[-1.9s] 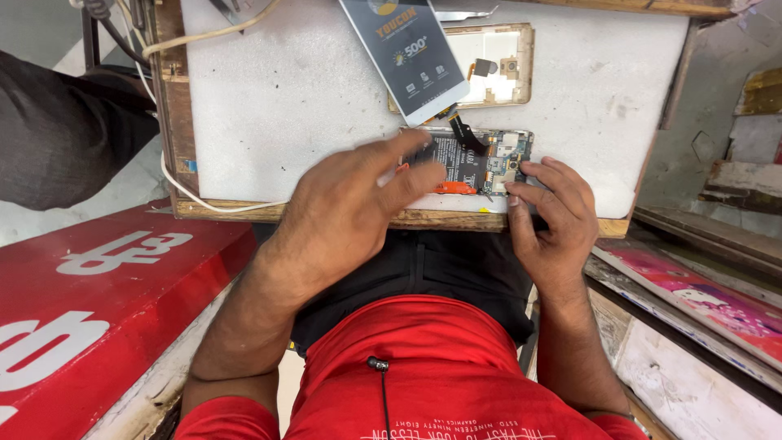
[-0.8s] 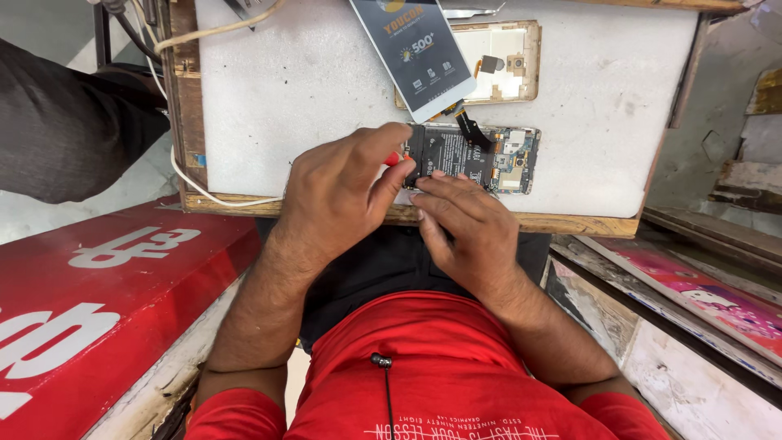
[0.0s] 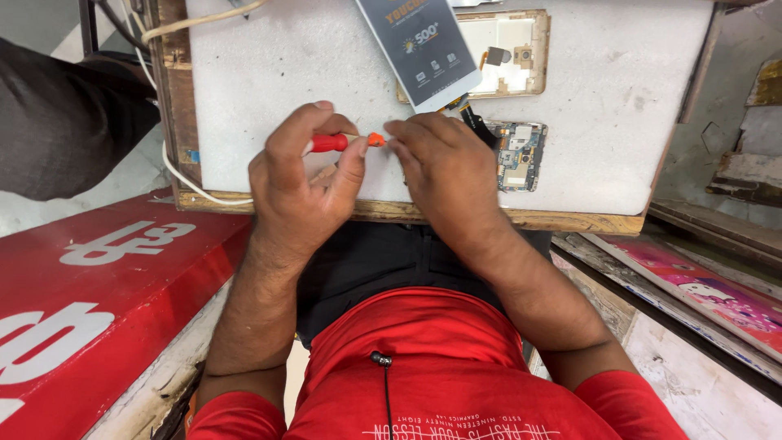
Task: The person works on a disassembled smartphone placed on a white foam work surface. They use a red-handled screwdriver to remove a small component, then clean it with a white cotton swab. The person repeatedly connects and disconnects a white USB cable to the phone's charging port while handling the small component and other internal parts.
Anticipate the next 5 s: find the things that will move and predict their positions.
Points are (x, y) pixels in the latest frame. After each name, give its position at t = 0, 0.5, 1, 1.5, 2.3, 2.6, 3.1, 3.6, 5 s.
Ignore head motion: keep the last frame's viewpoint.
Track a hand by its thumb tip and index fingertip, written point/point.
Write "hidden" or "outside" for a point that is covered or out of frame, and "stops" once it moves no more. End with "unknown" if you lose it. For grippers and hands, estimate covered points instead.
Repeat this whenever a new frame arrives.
red-handled screwdriver: (342, 142) (392, 170) (405, 177) hidden hidden hidden hidden hidden hidden
left hand: (360, 138)/(322, 112) (412, 175)/(391, 137) (419, 178)/(413, 146) (434, 177)/(430, 167) (431, 190)/(448, 171) (426, 187)/(437, 168) (441, 205)/(453, 187) (436, 205)/(454, 186) (442, 207)/(468, 189)
right hand: (399, 146)/(393, 127) (529, 174)/(525, 160) (522, 173)/(521, 163) (527, 177)/(523, 163) stops

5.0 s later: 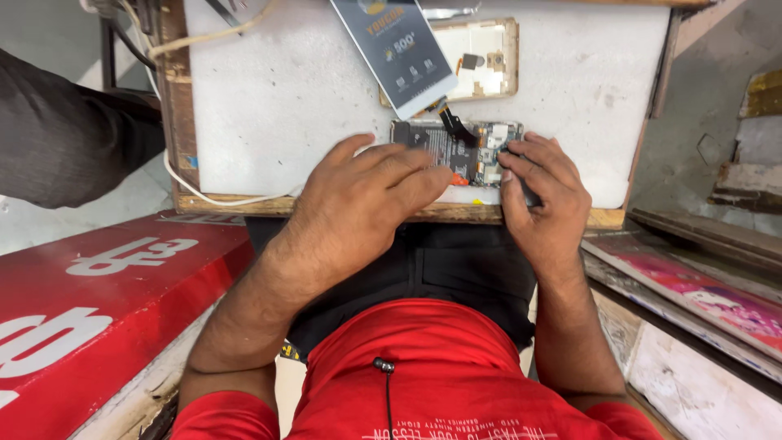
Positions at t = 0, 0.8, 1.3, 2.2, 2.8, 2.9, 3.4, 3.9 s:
red-handled screwdriver: hidden hidden hidden (416, 176) (353, 121) (347, 122) (385, 170) hidden
left hand: (420, 189)/(442, 168) (416, 194)/(432, 174) (413, 169)/(419, 135) (389, 182)/(389, 169) (360, 128)/(348, 107) (357, 126)/(354, 102) (400, 181)/(391, 143) (396, 198)/(409, 186)

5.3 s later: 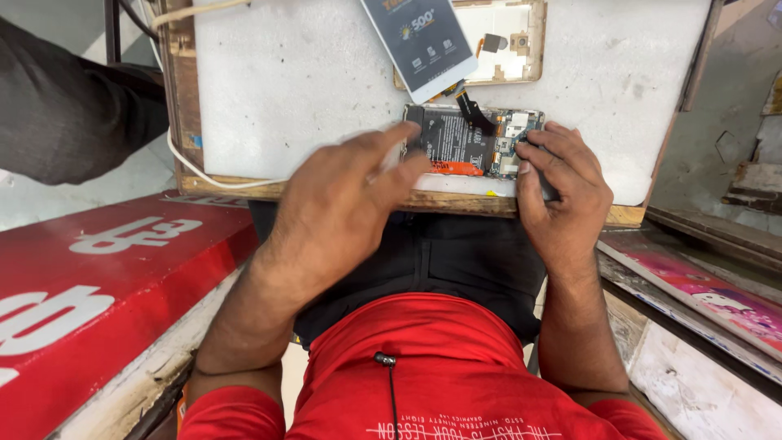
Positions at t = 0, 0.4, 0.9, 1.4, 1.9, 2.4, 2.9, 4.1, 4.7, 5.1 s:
red-handled screwdriver: hidden hidden hidden (392, 138) (389, 133) (369, 143) (290, 104) (294, 78) stops
black plastic speaker cover: (414, 134) (414, 134) (414, 134) (414, 134) (411, 138) (398, 145) (341, 100) (337, 89) stops
left hand: (397, 181)/(417, 159) (415, 174)/(401, 157) (397, 177)/(407, 157) (406, 186)/(392, 102) (409, 183)/(395, 98) (406, 162)/(379, 114) (330, 92)/(319, 63) (393, 151)/(396, 112) stops
right hand: (524, 159)/(519, 141) (524, 164)/(519, 146) (523, 166)/(518, 148) (524, 163)/(517, 145) (523, 162)/(518, 146) (522, 163)/(516, 148) (522, 163)/(516, 146) (461, 176)/(452, 153) (417, 160)/(414, 136) (414, 158)/(417, 132)

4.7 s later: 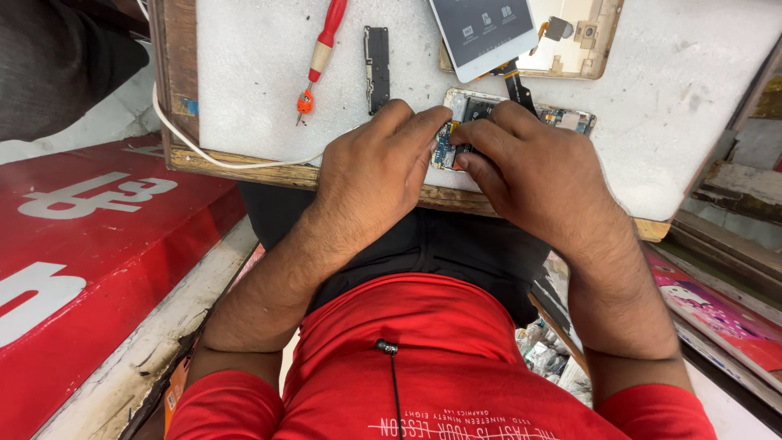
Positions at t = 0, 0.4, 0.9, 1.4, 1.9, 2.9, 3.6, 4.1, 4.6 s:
small blue circuit board: (444, 147) (445, 146) (447, 151) (443, 149) (460, 154) (454, 151) (592, 134) (580, 128) (578, 126)
left hand: (432, 147)/(443, 111) (436, 148)/(445, 110) (440, 150)/(448, 114) (442, 167)/(442, 130) (458, 163)/(468, 126) (460, 158)/(460, 134) (654, 53)/(633, 42) unknown
right hand: (462, 163)/(463, 136) (458, 160)/(465, 131) (457, 160)/(466, 129) (459, 158)/(468, 141) (480, 172)/(489, 122) (476, 181)/(497, 127) (615, 138)/(621, 141) (608, 126)/(614, 129) (609, 122)/(616, 123)

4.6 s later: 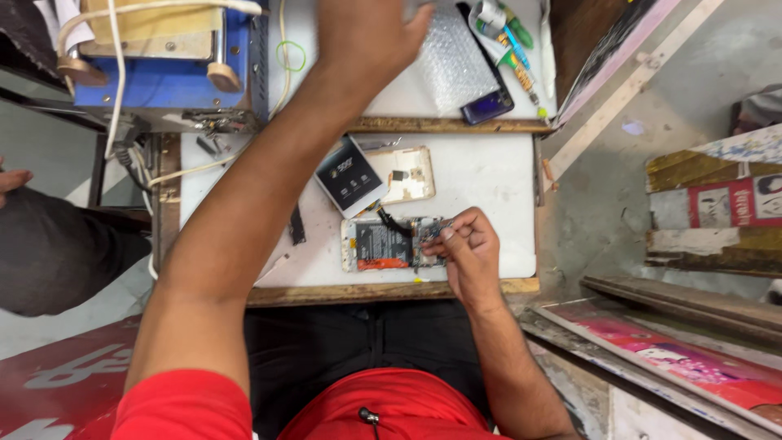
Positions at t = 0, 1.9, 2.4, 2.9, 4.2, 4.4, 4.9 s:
small blue circuit board: (436, 235) (434, 242) (435, 242) (449, 257) (459, 292) (460, 298) (442, 299)
white cleaning brush: hidden hidden hidden hidden (414, 330) (408, 331) (396, 313)
right hand: (445, 229)/(450, 228) (440, 241)/(447, 241) (444, 240)/(451, 239) (459, 258)/(466, 257) (475, 299)/(481, 305) (476, 295)/(482, 300) (463, 306)/(467, 306)

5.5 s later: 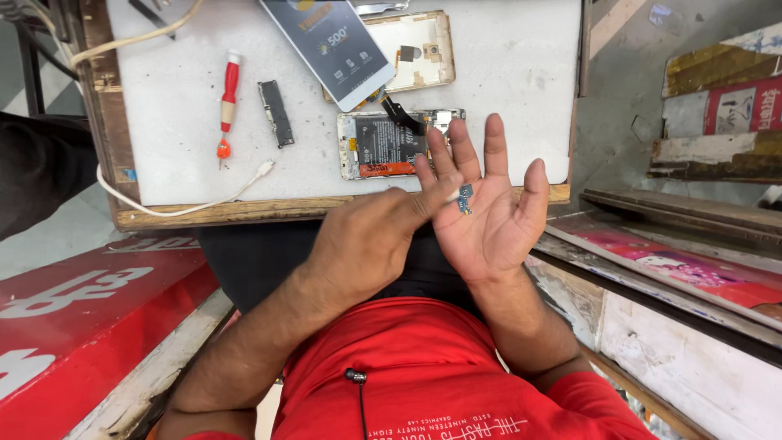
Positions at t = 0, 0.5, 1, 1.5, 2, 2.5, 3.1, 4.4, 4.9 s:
small blue circuit board: (464, 197) (481, 202) (482, 207) (484, 207) (480, 198) (483, 210) stops
white cleaning brush: (437, 204) (431, 216) (436, 216) (436, 217) (436, 207) (437, 216) (435, 222) (437, 223) (427, 200)
left hand: (416, 207)/(451, 167) (450, 220)/(499, 191) (431, 225)/(481, 196) (439, 226)/(485, 196) (441, 221)/(485, 190) (438, 218)/(482, 190) (430, 235)/(480, 203) (438, 230)/(474, 206) (438, 227)/(479, 206)
right hand: (539, 161)/(489, 119) (566, 159)/(517, 112) (559, 161)/(510, 140) (555, 157)/(518, 127) (566, 157)/(520, 106) (577, 155)/(523, 102) (562, 151)/(513, 113) (568, 151)/(530, 97) (563, 151)/(526, 96)

